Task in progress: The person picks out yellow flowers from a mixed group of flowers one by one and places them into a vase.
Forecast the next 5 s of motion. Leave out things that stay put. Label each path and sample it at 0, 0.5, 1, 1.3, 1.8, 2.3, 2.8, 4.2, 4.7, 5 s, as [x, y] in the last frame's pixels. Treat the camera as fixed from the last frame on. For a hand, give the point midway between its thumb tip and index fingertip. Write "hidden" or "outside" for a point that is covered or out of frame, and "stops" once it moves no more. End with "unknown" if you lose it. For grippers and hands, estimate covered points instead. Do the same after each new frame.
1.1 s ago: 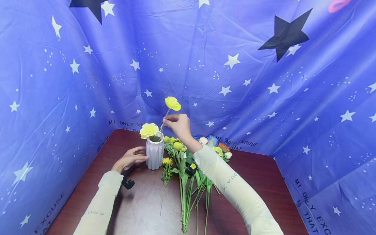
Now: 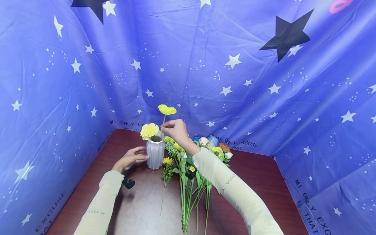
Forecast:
yellow poppy-like flower: [167, 110] [167, 113] [167, 113] [167, 113] [166, 113] [162, 120] stops
right hand: [165, 128] [165, 130] [165, 130] [165, 130] [165, 130] [165, 129] [165, 129] [173, 148] [175, 165] [174, 173]

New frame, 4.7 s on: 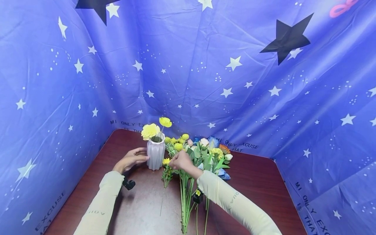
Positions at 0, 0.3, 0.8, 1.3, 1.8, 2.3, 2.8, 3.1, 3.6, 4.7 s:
right hand: [175, 166] [174, 174] [171, 182] [169, 186] [168, 186] [170, 185] [171, 185] [172, 183] stops

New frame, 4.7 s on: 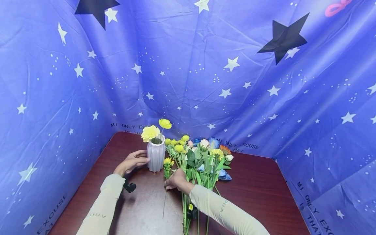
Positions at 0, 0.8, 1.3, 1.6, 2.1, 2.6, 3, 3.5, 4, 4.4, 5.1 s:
yellow sunflower with leafy stem: [168, 168] [170, 161] [174, 154] [176, 151] [177, 147] [180, 142] [183, 137] [187, 128] [189, 122] [188, 117] [186, 106]
right hand: [170, 184] [173, 177] [179, 169] [179, 166] [181, 161] [188, 153] [188, 151] [191, 143] [190, 138] [187, 132] [183, 118]

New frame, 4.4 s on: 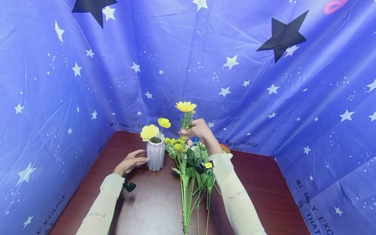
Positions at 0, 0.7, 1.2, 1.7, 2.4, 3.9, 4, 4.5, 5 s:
yellow sunflower with leafy stem: [187, 116] [186, 105] [183, 106] [180, 109] [173, 115] [169, 119] stops
right hand: [186, 131] [182, 117] [179, 115] [175, 119] [171, 127] [169, 134] stops

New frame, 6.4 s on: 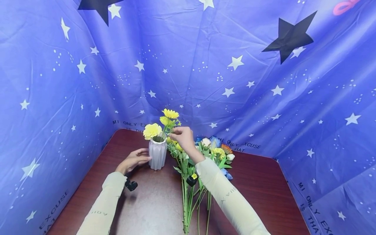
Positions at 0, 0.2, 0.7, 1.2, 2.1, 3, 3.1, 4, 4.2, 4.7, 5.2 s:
yellow sunflower with leafy stem: [170, 121] [169, 121] [167, 122] [164, 124] [162, 126] stops
right hand: [174, 133] [172, 135] [170, 136] [171, 137] [171, 140] [186, 138] [187, 140] [192, 164] [192, 170] [192, 180] [190, 182]

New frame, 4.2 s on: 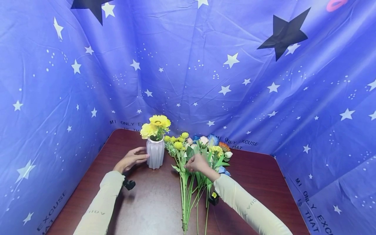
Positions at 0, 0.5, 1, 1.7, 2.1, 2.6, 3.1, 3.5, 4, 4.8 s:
right hand: [190, 169] [190, 178] [189, 180] [189, 181] [189, 183] [188, 183] [186, 181] [186, 180] [188, 178] [184, 176]

